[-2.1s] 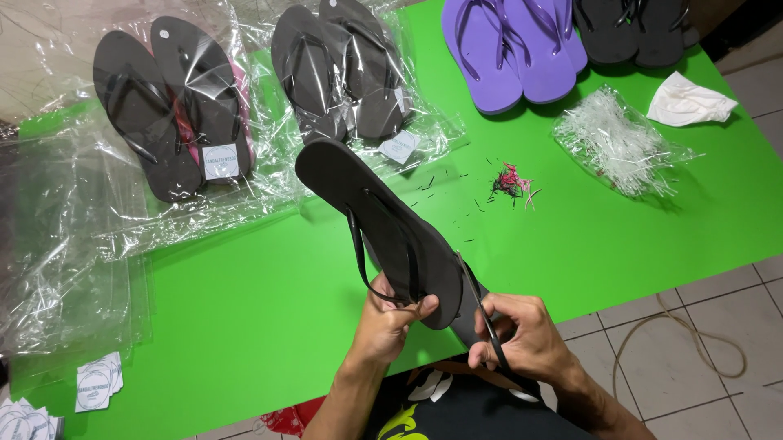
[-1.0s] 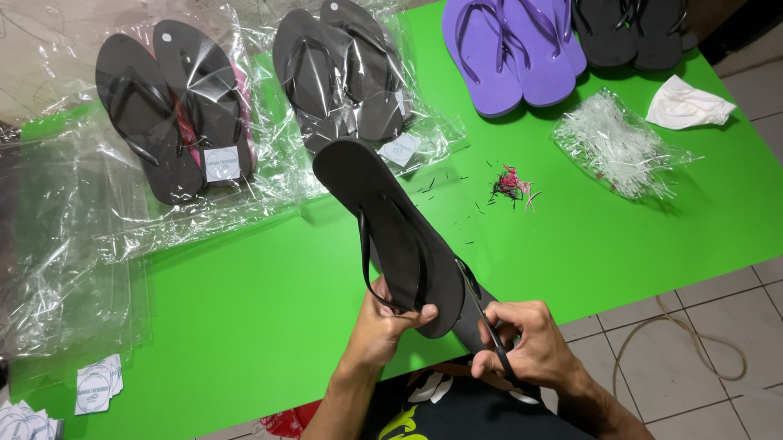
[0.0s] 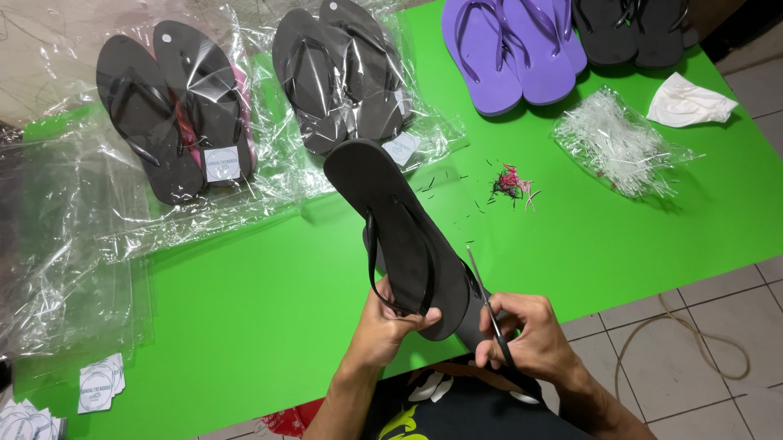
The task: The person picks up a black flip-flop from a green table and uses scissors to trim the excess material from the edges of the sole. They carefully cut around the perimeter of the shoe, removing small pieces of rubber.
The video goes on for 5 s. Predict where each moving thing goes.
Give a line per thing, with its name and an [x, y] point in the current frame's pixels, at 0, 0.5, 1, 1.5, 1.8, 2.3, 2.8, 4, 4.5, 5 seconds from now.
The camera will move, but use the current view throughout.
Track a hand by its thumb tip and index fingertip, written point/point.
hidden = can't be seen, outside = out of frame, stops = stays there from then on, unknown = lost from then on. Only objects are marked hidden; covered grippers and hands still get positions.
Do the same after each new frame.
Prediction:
plain black flip-flop: [399, 238] [412, 269] [399, 282] [402, 267] [401, 268] [408, 270] [408, 265] [415, 281] [418, 288] [426, 292]
black-handled scissors: [492, 317] [504, 308] [488, 331] [483, 335] [480, 339] [488, 338] [493, 323] [482, 340] [482, 334] [484, 332]
left hand: [440, 313]/[427, 279] [415, 314]/[424, 273] [421, 306]/[412, 276] [424, 291]/[423, 275] [424, 294]/[426, 274] [431, 294]/[432, 277] [429, 287]/[431, 266] [424, 285]/[423, 271] [429, 289]/[428, 273] [439, 291]/[437, 275]
right hand: [463, 358]/[488, 336] [471, 334]/[488, 325] [468, 379]/[482, 349] [462, 388]/[483, 356] [456, 387]/[481, 357] [471, 390]/[486, 355] [469, 352]/[475, 332] [465, 387]/[490, 360] [460, 386]/[491, 359] [468, 394]/[493, 354]

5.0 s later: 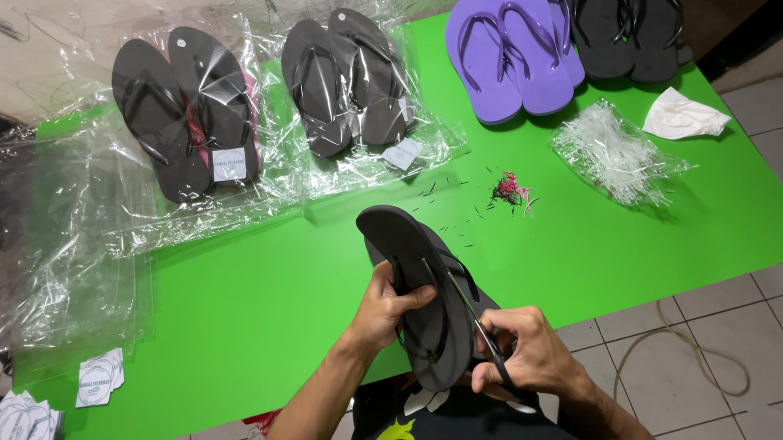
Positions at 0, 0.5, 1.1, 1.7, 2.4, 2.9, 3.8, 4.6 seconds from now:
plain black flip-flop: [426, 291] [427, 298] [428, 301] [427, 295] [426, 309] [428, 312] [433, 316] [437, 325]
left hand: [438, 290]/[437, 275] [434, 291]/[431, 269] [436, 294]/[434, 273] [420, 269]/[429, 255] [421, 276]/[419, 255] [423, 277]/[422, 254] [422, 279]/[430, 256] [425, 280]/[419, 254]
right hand: [465, 391]/[490, 353] [474, 397]/[489, 350] [459, 382]/[486, 350] [468, 347]/[481, 333] [459, 348]/[477, 349] [464, 342]/[480, 346] [473, 345]/[486, 345] [467, 334]/[479, 339]

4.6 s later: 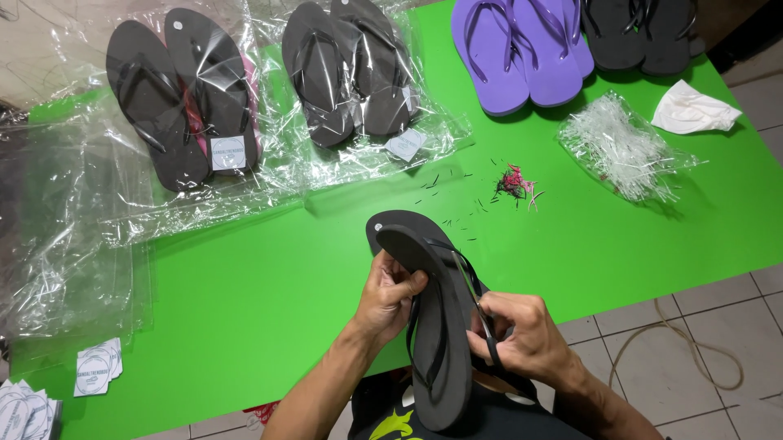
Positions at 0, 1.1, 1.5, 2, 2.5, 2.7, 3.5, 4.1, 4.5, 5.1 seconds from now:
plain black flip-flop: [439, 320] [436, 316] [434, 319] [437, 319] [437, 321] [437, 321] [438, 322] [440, 324] [423, 327] [418, 328]
left hand: [429, 275]/[422, 248] [418, 267]/[427, 252] [420, 267]/[423, 250] [423, 268]/[427, 252] [427, 272]/[429, 251] [427, 272]/[430, 254] [435, 276]/[437, 259] [439, 278]/[442, 264] [430, 286]/[426, 269] [434, 282]/[436, 264]
right hand: [470, 331]/[482, 336] [467, 338]/[487, 336] [458, 333]/[477, 333] [462, 330]/[479, 335] [460, 331]/[481, 336] [461, 329]/[476, 335] [471, 335]/[488, 335] [474, 332]/[494, 337] [471, 354]/[491, 347] [463, 345]/[493, 345]

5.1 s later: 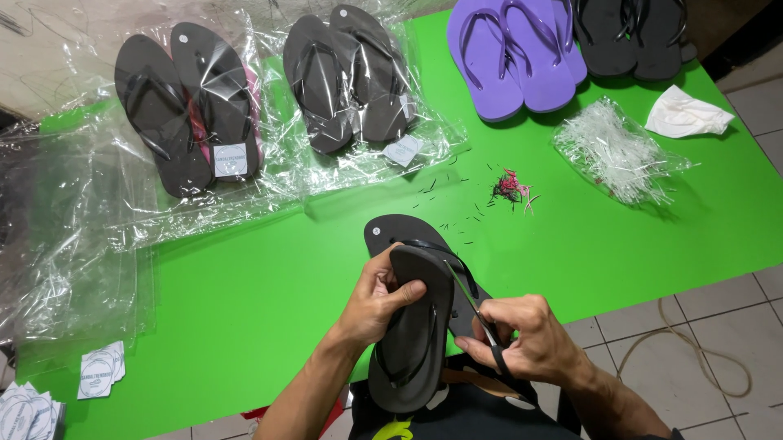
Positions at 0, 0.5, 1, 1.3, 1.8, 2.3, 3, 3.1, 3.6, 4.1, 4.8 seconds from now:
plain black flip-flop: [412, 328] [410, 324] [412, 325] [414, 326] [404, 320] [397, 315] [396, 313] [396, 312] [387, 309] [271, 330] [259, 306]
black flip-flop with round sticker: [456, 282] [456, 282] [456, 282] [456, 282] [456, 282] [456, 282] [456, 282] [456, 282] [456, 282] [456, 282] [459, 246]
black-handled scissors: [483, 321] [488, 321] [492, 321] [491, 320] [497, 322] [496, 317] [500, 317] [499, 317] [502, 308] [502, 267] [505, 238]
left hand: [427, 283]/[430, 265] [429, 281]/[433, 266] [432, 283]/[437, 265] [435, 283]/[438, 268] [434, 286]/[437, 269] [428, 281]/[433, 266] [429, 283]/[437, 266] [431, 284]/[435, 267] [426, 284]/[417, 274] [360, 313]/[330, 299] [344, 298]/[341, 260]
right hand: [457, 345]/[487, 345] [462, 358]/[489, 343] [467, 353]/[496, 347] [464, 354]/[492, 345] [476, 367]/[507, 348] [475, 367]/[500, 345] [481, 371]/[506, 340] [481, 378]/[506, 339] [477, 353]/[499, 329] [476, 291]/[487, 268] [486, 250]/[482, 250]

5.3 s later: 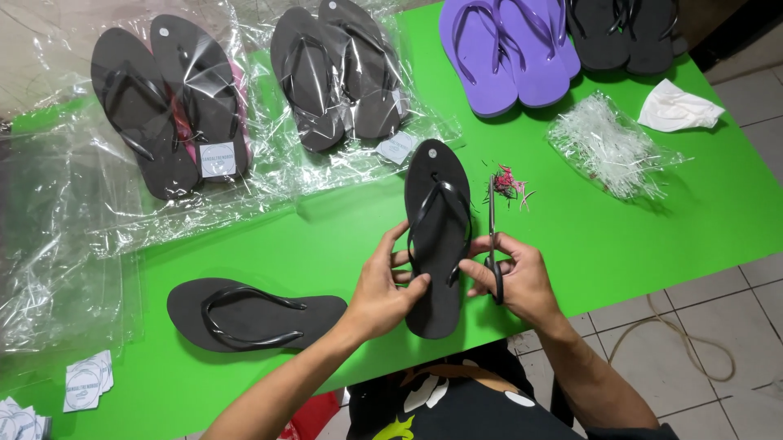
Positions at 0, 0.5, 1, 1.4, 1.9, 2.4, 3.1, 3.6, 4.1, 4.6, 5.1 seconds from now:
black flip-flop with round sticker: [436, 238] [375, 203] [389, 233] [382, 233] [401, 224] [402, 220] [401, 223] [405, 231] [403, 236] [397, 247] [413, 242]
black-handled scissors: [492, 242] [476, 286] [473, 290] [472, 288] [464, 287] [452, 286] stops
left hand: [427, 278]/[409, 220] [372, 246]/[360, 215] [395, 270]/[384, 230] [390, 258]/[380, 221] [427, 245]/[404, 210] [423, 256]/[408, 212] [420, 256]/[411, 219] [420, 261]/[414, 226] [426, 263]/[416, 225] [385, 227]/[415, 233] [395, 261]/[409, 243]
right hand: [461, 265]/[468, 248] [505, 311]/[491, 288] [517, 303]/[497, 288] [506, 303]/[491, 282] [444, 277]/[449, 219] [461, 246]/[461, 214] [464, 257]/[428, 248] [489, 249]/[440, 237] [439, 276]/[452, 209] [410, 299]/[450, 217] [408, 287]/[462, 205]

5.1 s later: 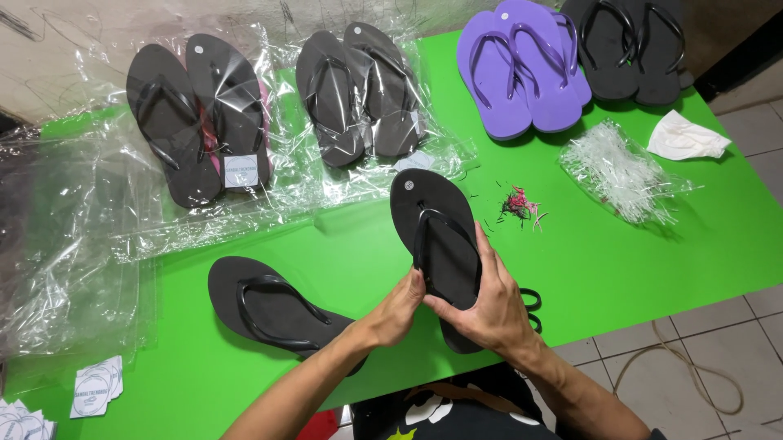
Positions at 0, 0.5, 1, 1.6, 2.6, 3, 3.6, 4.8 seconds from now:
black flip-flop with round sticker: [442, 257] [439, 271] [443, 281] [445, 277] [435, 281] [430, 292] [432, 302] [480, 224]
left hand: [416, 275]/[425, 258] [418, 247]/[420, 236] [395, 235]/[407, 241] [372, 227]/[396, 226] [430, 253]/[419, 233] [429, 260]/[418, 229] [440, 276]/[433, 235] [427, 268]/[439, 238]
right hand: [426, 302]/[480, 223] [452, 291]/[472, 238] [454, 302]/[474, 248] [458, 296]/[478, 244] [449, 291]/[428, 254] [458, 266]/[455, 216] [443, 273]/[425, 219] [529, 121]/[520, 139]

